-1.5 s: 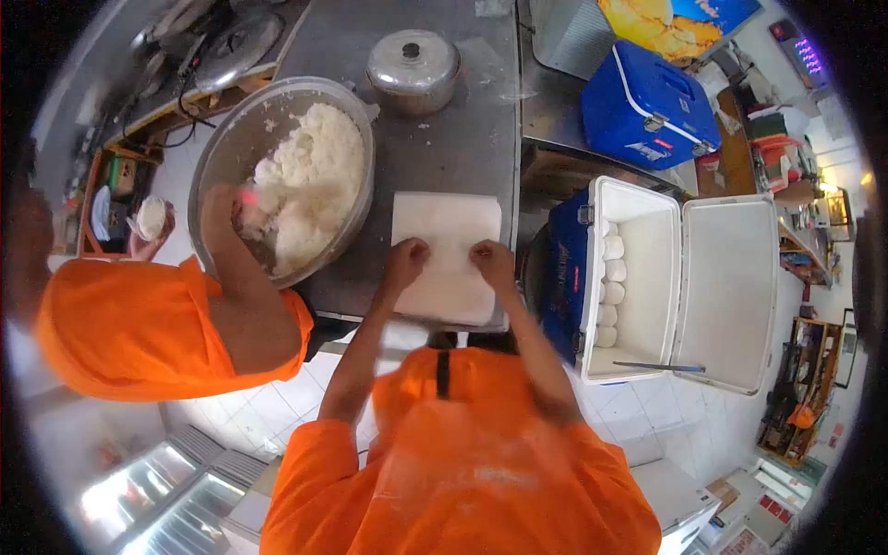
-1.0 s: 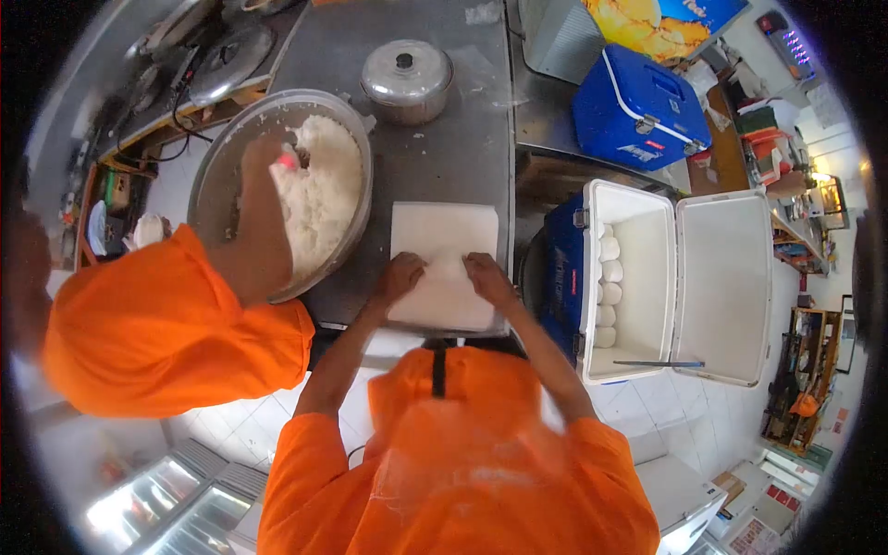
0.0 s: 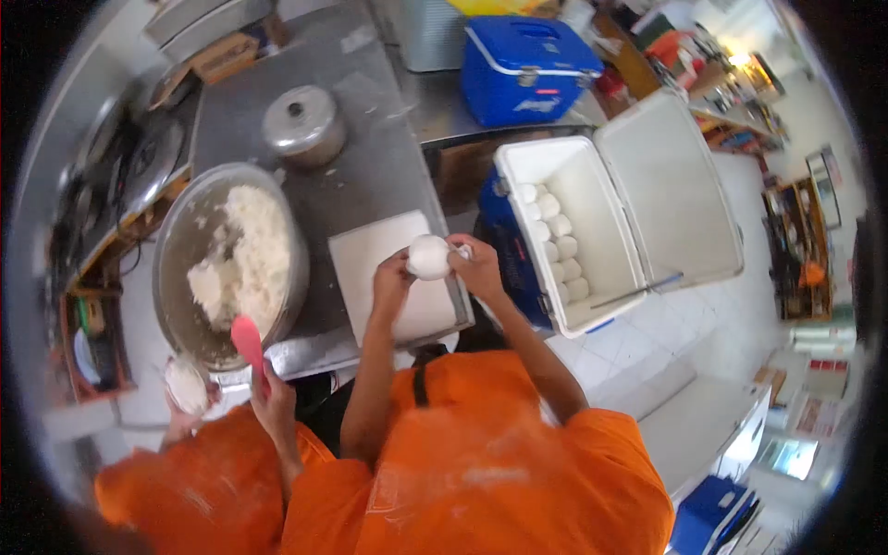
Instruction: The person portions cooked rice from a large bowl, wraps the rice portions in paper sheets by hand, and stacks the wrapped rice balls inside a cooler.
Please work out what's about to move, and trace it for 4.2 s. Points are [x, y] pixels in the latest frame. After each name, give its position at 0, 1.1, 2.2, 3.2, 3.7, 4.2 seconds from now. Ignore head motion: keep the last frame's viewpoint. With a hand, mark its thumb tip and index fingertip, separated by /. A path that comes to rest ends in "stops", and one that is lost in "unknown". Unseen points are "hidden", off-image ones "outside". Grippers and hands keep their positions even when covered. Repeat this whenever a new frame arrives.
paper-wrapped rice ball: [429, 257] [540, 191] hidden hidden hidden hidden
left hand: [418, 258]/[420, 247] [487, 227]/[481, 222] [389, 346]/[385, 330] [389, 322]/[385, 320] [387, 315]/[380, 318] [369, 317]/[362, 314]
right hand: [452, 259]/[446, 244] [533, 190]/[543, 181] [545, 175]/[539, 171] [418, 307]/[419, 306] [407, 302]/[409, 299] [422, 295]/[422, 290]

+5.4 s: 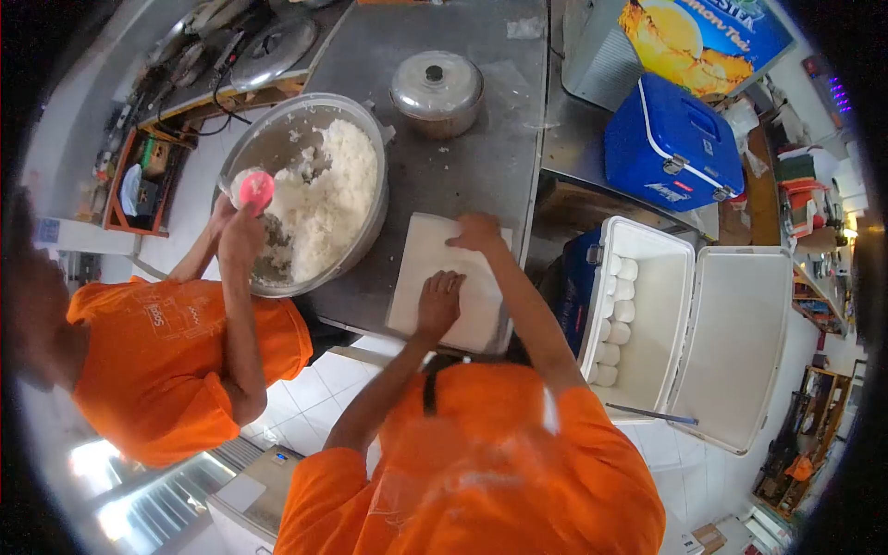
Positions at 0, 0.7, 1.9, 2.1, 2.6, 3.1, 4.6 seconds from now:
paper-wrapped rice ball: [450, 273] [450, 293] [455, 281] [472, 292] [560, 283] [599, 356] hidden
small blue cooler lid: [692, 133] [692, 133] [692, 133] [692, 133] [692, 133] [692, 133] [734, 118]
left hand: [460, 296]/[462, 273] [440, 289]/[444, 276] [441, 278]/[446, 270] [461, 296]/[466, 282] [575, 270]/[561, 264] [627, 332]/[626, 314] [713, 113]/[726, 98]
right hand: [454, 238]/[461, 227] [458, 300]/[456, 289] [470, 292]/[470, 276] [488, 302]/[491, 286] [581, 285]/[586, 278] [589, 367]/[612, 345] [663, 156]/[663, 150]

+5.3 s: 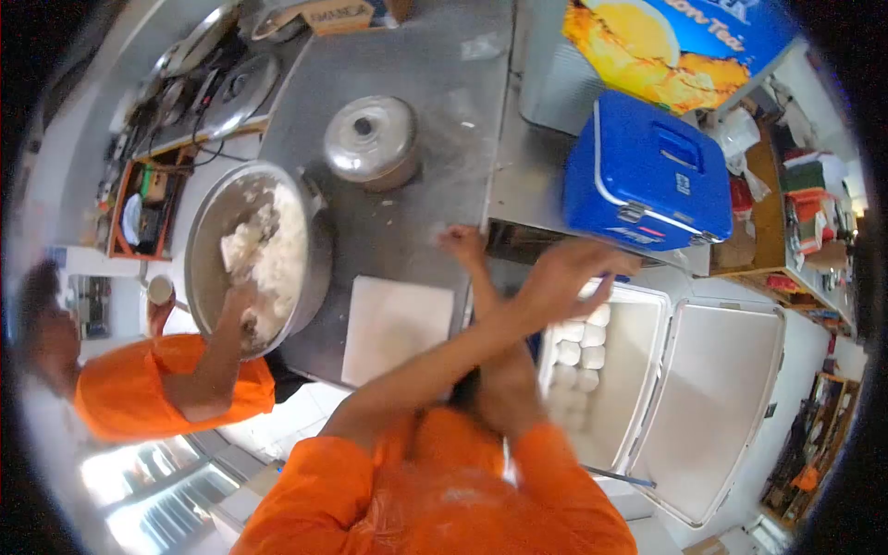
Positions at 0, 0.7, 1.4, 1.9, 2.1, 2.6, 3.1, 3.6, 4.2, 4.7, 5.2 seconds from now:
paper-wrapped rice ball: [401, 343] [401, 343] [401, 343] [396, 345] [406, 340] [398, 333] [395, 342] [403, 334] [410, 329] [417, 353] [499, 368]
left hand: [610, 285]/[621, 264] [377, 389]/[379, 376] [364, 371]/[358, 362] [399, 378]/[394, 356] [408, 383]/[398, 356] [402, 365]/[399, 347] [353, 348]/[352, 338] [379, 335]/[374, 322] [382, 339]/[381, 332] [399, 364]/[406, 352] [502, 352]/[507, 362]
right hand: [441, 236]/[445, 238] [411, 399]/[408, 389] [419, 384]/[418, 376] [452, 349]/[453, 355] [428, 354]/[430, 355] [404, 298]/[408, 283] [405, 368]/[397, 354] [418, 335]/[426, 334] [425, 342]/[425, 334] [422, 366]/[421, 354] [516, 399]/[523, 385]

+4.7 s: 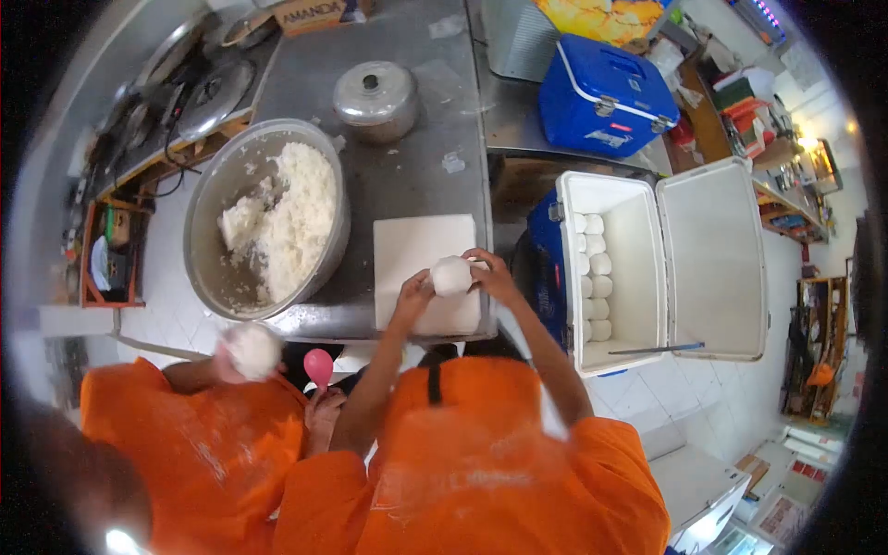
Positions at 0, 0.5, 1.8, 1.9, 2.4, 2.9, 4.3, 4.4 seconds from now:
paper-wrapped rice ball: [451, 276] [538, 255] [571, 311] [568, 309] hidden hidden hidden hidden
left hand: [439, 287]/[442, 275] [543, 227]/[546, 243] [423, 301]/[423, 305] [409, 315]/[407, 318] [406, 332]/[408, 318] [403, 320]/[403, 317] [384, 272]/[383, 276] [380, 275]/[377, 277]
right hand: [468, 271]/[464, 261] [571, 259]/[572, 246] [564, 318]/[565, 298] [562, 319]/[561, 299] [580, 323]/[585, 313] [448, 331]/[443, 320] [461, 266]/[465, 268] [468, 261]/[472, 266]

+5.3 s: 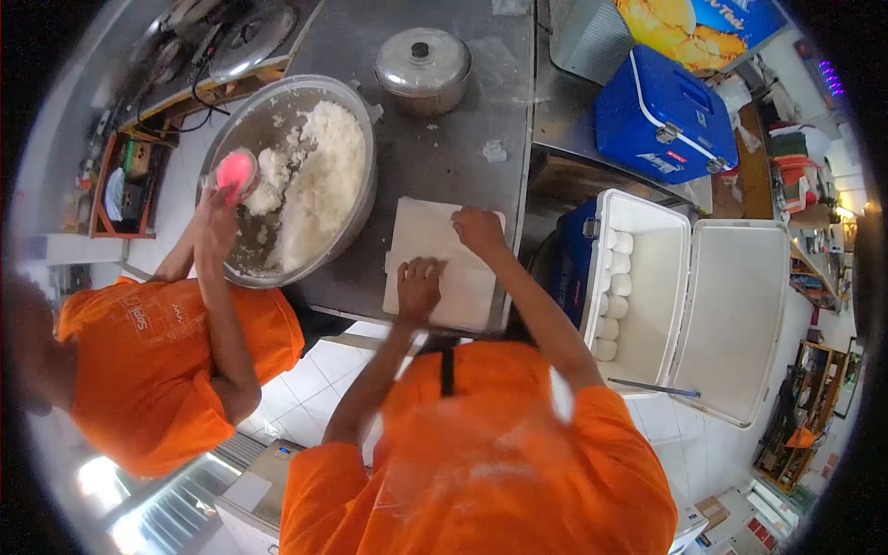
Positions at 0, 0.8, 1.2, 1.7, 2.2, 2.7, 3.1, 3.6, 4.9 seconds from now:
paper-wrapped rice ball: [434, 259] [445, 260] [439, 271] [441, 253] [461, 260] [485, 228] [511, 234] [613, 286] hidden
left hand: [434, 280]/[443, 259] [419, 242]/[414, 233] [413, 267]/[415, 258] [425, 252]/[428, 243] [450, 250]/[460, 252] [491, 213]/[484, 210] [451, 277]/[467, 260] [550, 273]/[550, 263] [398, 281]/[393, 280]
right hand: [457, 234]/[457, 223] [476, 259]/[482, 246] [459, 287]/[461, 270] [455, 257]/[456, 245] [480, 278]/[478, 261] [519, 232]/[531, 227] [530, 257]/[545, 243] [608, 297]/[636, 279] [494, 307]/[487, 299]

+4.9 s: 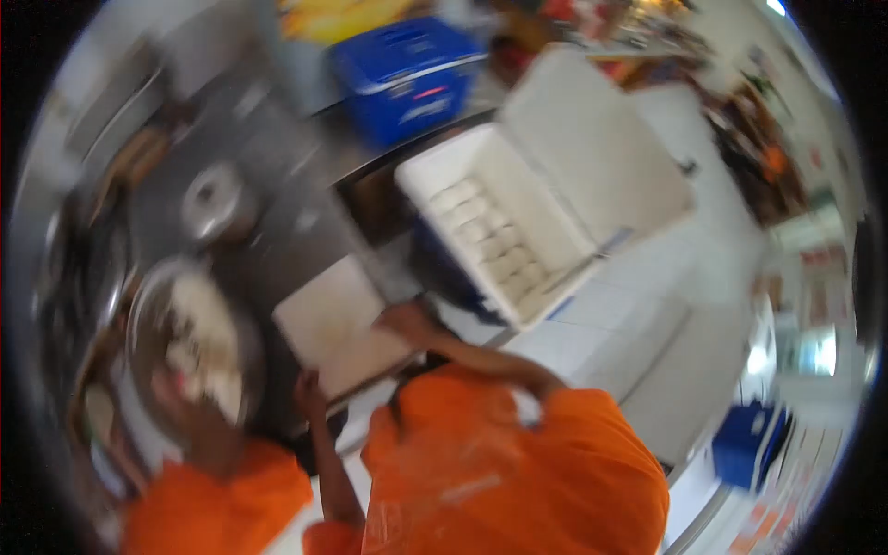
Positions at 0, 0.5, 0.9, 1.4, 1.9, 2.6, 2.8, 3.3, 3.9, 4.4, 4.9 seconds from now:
paper-wrapped rice ball: [337, 330] [331, 336] [335, 330] [327, 330] [333, 328] [329, 328] [337, 327] [336, 332] [333, 329] [336, 319] [427, 237]
left hand: [315, 371]/[313, 374] [350, 346]/[330, 332] [352, 336]/[328, 321] [320, 343]/[316, 335] [329, 342]/[323, 334] [315, 341]/[308, 332] [321, 343]/[315, 333] [329, 350]/[320, 340] [327, 341]/[319, 333] [315, 315]/[327, 307] [405, 224]/[406, 225]
right hand: [385, 330]/[378, 329] [386, 307]/[396, 312] [330, 283]/[322, 268] [347, 333]/[333, 329] [345, 321]/[341, 313] [347, 311]/[332, 303] [355, 310]/[352, 312] [354, 325]/[348, 324] [342, 325]/[327, 319] [348, 308]/[335, 301] [424, 244]/[429, 221]

